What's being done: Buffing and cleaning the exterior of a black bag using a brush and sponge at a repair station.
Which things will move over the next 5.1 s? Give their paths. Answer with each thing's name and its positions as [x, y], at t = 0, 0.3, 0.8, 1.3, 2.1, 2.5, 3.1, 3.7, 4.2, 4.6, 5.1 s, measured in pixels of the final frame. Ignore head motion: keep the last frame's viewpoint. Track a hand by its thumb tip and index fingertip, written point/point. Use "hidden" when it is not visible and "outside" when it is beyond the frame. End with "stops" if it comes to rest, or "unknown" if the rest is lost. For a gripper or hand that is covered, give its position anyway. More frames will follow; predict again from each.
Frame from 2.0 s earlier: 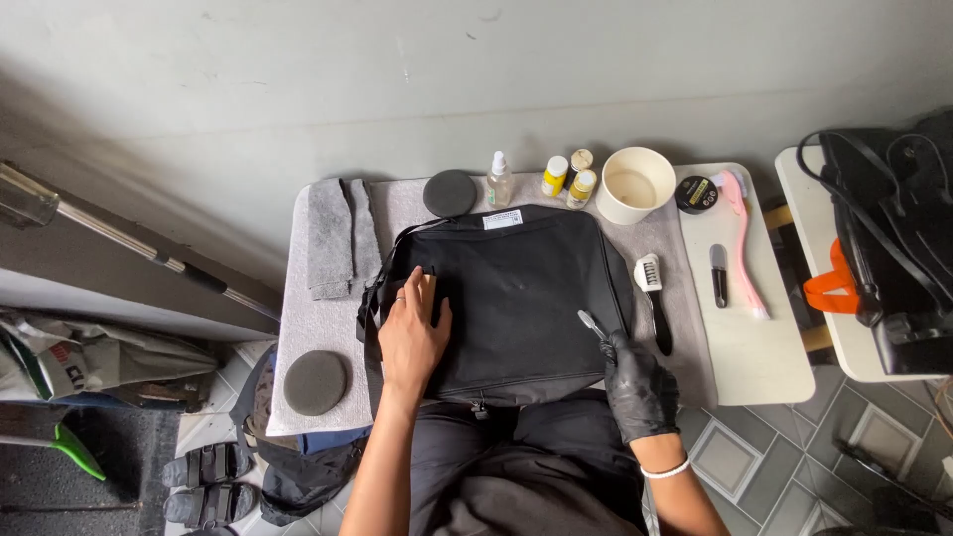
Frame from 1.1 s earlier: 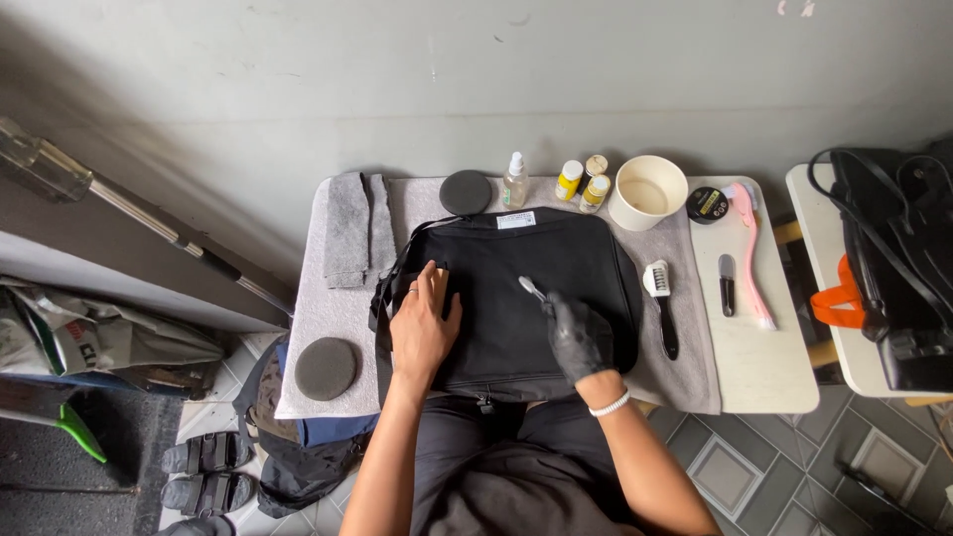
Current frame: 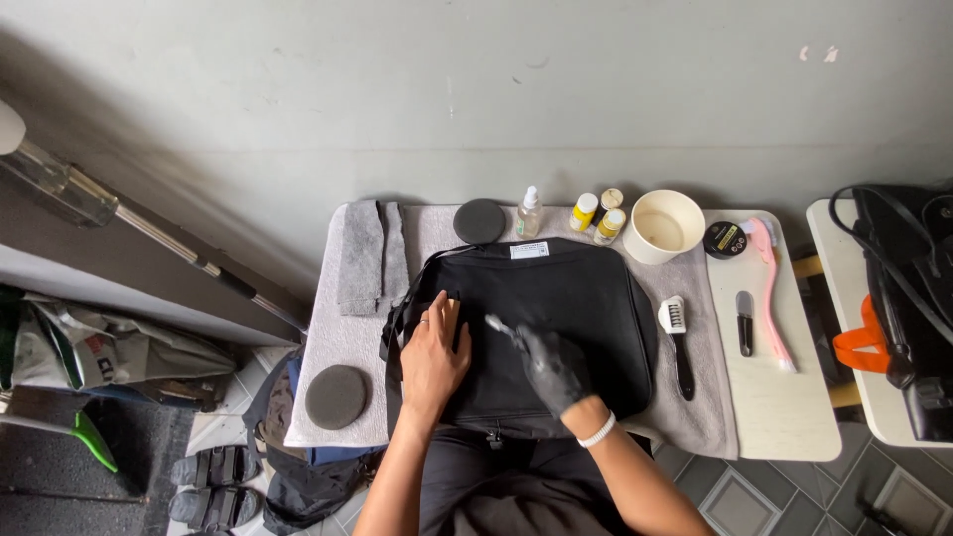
clear-handled toothbrush: [508, 332] [536, 390] [474, 329] [486, 382] [497, 307] [528, 384] [536, 300] [573, 385] [564, 315] [561, 308] [592, 373]
wooden block brush: [451, 317] [453, 317] [427, 320] [431, 319] [434, 317] stops
left hand: [465, 329]/[443, 297] [468, 324]/[447, 298] [442, 320]/[417, 297] [450, 318]/[422, 296] stops
right hand: [518, 343]/[518, 329] [554, 415]/[555, 387] [486, 337]/[483, 327] [503, 394]/[502, 377] [506, 318]/[506, 303] [550, 406]/[545, 390] [549, 311]/[551, 307] [600, 403]/[592, 396] [579, 326]/[574, 326] [577, 321]/[573, 324] [608, 392]/[607, 387]

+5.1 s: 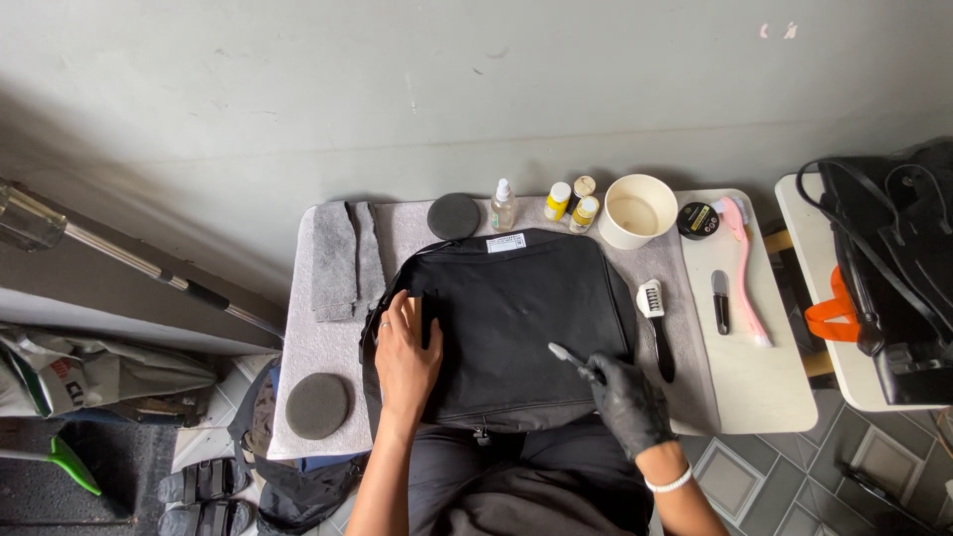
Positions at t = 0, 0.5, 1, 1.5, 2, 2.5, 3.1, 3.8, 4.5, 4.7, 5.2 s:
clear-handled toothbrush: [573, 362] [561, 278] [579, 373] [573, 272] [607, 360] [609, 304] [503, 350] [531, 283] [566, 364] [567, 312] [480, 366]
left hand: [433, 322]/[403, 295] [435, 325]/[402, 295] [435, 325]/[402, 294] [436, 324]/[402, 294] [436, 324]/[404, 293] [435, 325]/[402, 294] [433, 324]/[402, 293] [435, 321]/[398, 295] [426, 320]/[397, 295] [425, 321]/[397, 295] [415, 316]/[397, 295]
right hand: [590, 379]/[589, 374] [570, 286]/[573, 287] [602, 392]/[596, 380] [590, 285]/[590, 281] [619, 385]/[618, 365] [628, 321]/[626, 308] [516, 368]/[513, 360] [539, 300]/[536, 283] [580, 379]/[583, 376] [584, 326]/[580, 320] [493, 375]/[495, 381]

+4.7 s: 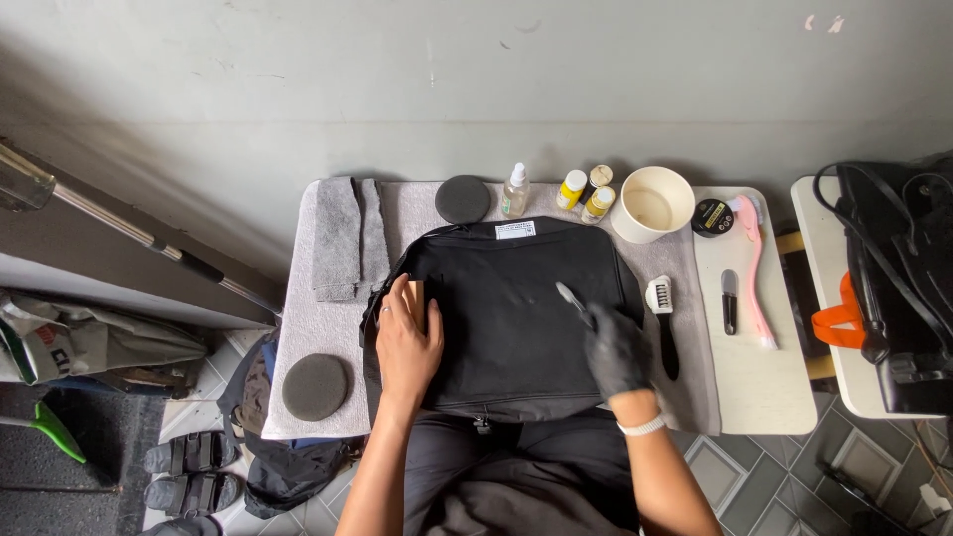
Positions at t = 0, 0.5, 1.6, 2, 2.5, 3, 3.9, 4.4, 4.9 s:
clear-handled toothbrush: [575, 302] [484, 353] [531, 377] [707, 338] [712, 333] [716, 351] stops
wooden block brush: [417, 301] [414, 298] [417, 300] [416, 301] [425, 304] [534, 340] [497, 302] [445, 291] [463, 347]
left hand: [431, 305]/[403, 276] [421, 299]/[403, 276] [430, 302]/[405, 277] [430, 304]/[405, 276] [427, 315]/[410, 283] [538, 350]/[536, 324] [422, 320]/[413, 301] [411, 321]/[410, 292] [410, 326]/[411, 290]
right hand: [591, 318]/[587, 311] [497, 363]/[499, 369] [545, 392]/[551, 371] [707, 345]/[711, 344] [711, 344]/[720, 333] [542, 378]/[534, 341] [484, 314]/[488, 279] [446, 302]/[439, 276] [459, 356]/[446, 327]

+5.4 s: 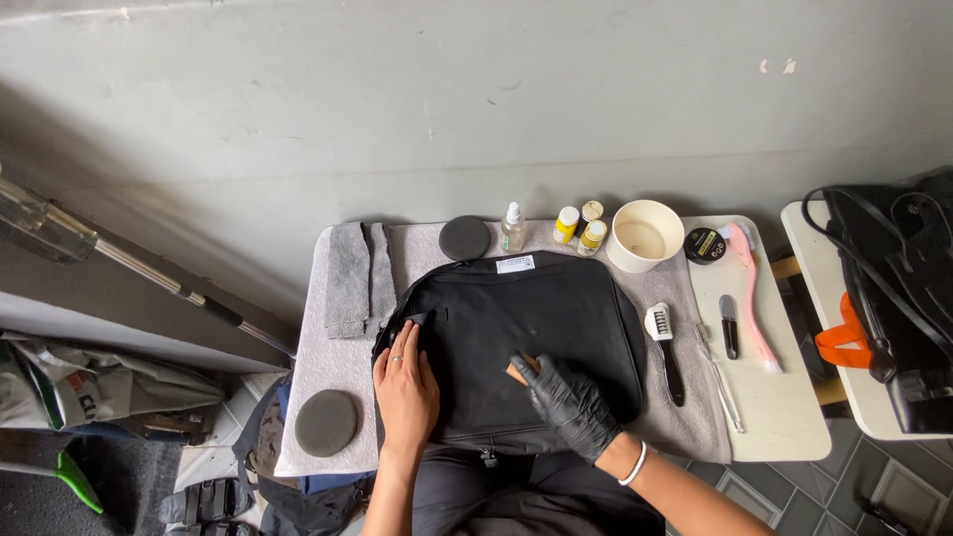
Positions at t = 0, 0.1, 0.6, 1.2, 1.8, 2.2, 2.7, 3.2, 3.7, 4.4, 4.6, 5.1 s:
wooden block brush: [523, 371] [536, 354] [502, 296] [453, 372] [515, 388] [553, 327] [489, 304] [447, 367] [482, 403] [557, 323] [524, 308] [444, 341]
right hand: [533, 384]/[513, 357] [543, 364]/[529, 336] [503, 311]/[500, 285] [459, 383]/[444, 358] [527, 400]/[506, 370] [559, 341]/[552, 310] [490, 317]/[490, 289] [456, 380]/[440, 354] [494, 413]/[470, 387] [561, 345]/[557, 308] [525, 320]/[526, 290] [442, 351]/[443, 318]

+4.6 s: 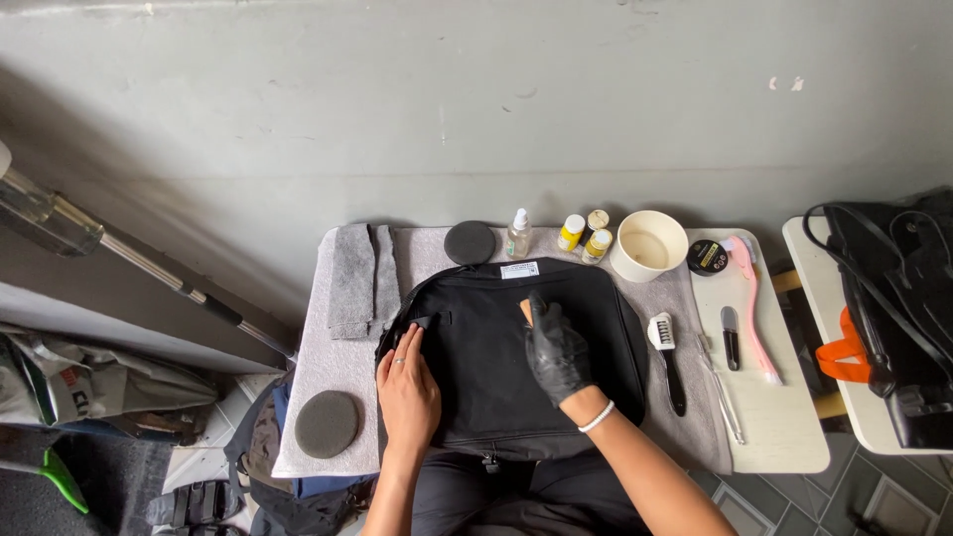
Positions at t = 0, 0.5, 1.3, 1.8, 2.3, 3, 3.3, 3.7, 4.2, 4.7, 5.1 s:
wooden block brush: [530, 313] [450, 344] [497, 413] [577, 353] [515, 321] [468, 406] [503, 422] [592, 374] [536, 319] [518, 372] [573, 336]
right hand: [530, 325]/[532, 295] [447, 354]/[449, 320] [505, 428]/[485, 389] [576, 370]/[581, 331] [517, 340]/[521, 303] [474, 422]/[456, 384] [513, 434]/[489, 393] [598, 387]/[593, 348] [538, 336]/[541, 300] [521, 386]/[516, 351] [576, 352]/[577, 313]

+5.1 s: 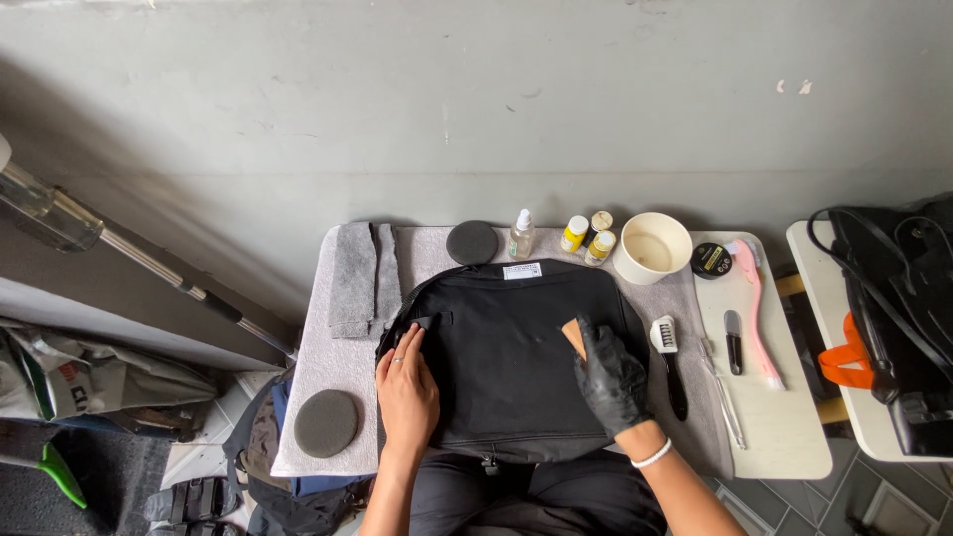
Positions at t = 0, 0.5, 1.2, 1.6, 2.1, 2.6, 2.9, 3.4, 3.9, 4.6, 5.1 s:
wooden block brush: [575, 338] [490, 341] [542, 337] [467, 324] [479, 396] [487, 320] [432, 334] [441, 389] [479, 427] [498, 321] [434, 357]
right hand: [577, 355]/[580, 315] [491, 351]/[492, 323] [544, 350]/[545, 315] [462, 336]/[469, 305] [476, 408]/[464, 372] [487, 334]/[487, 303] [428, 341]/[421, 337] [437, 394]/[421, 373] [477, 439]/[462, 404] [501, 335]/[494, 302] [436, 372]/[424, 344]

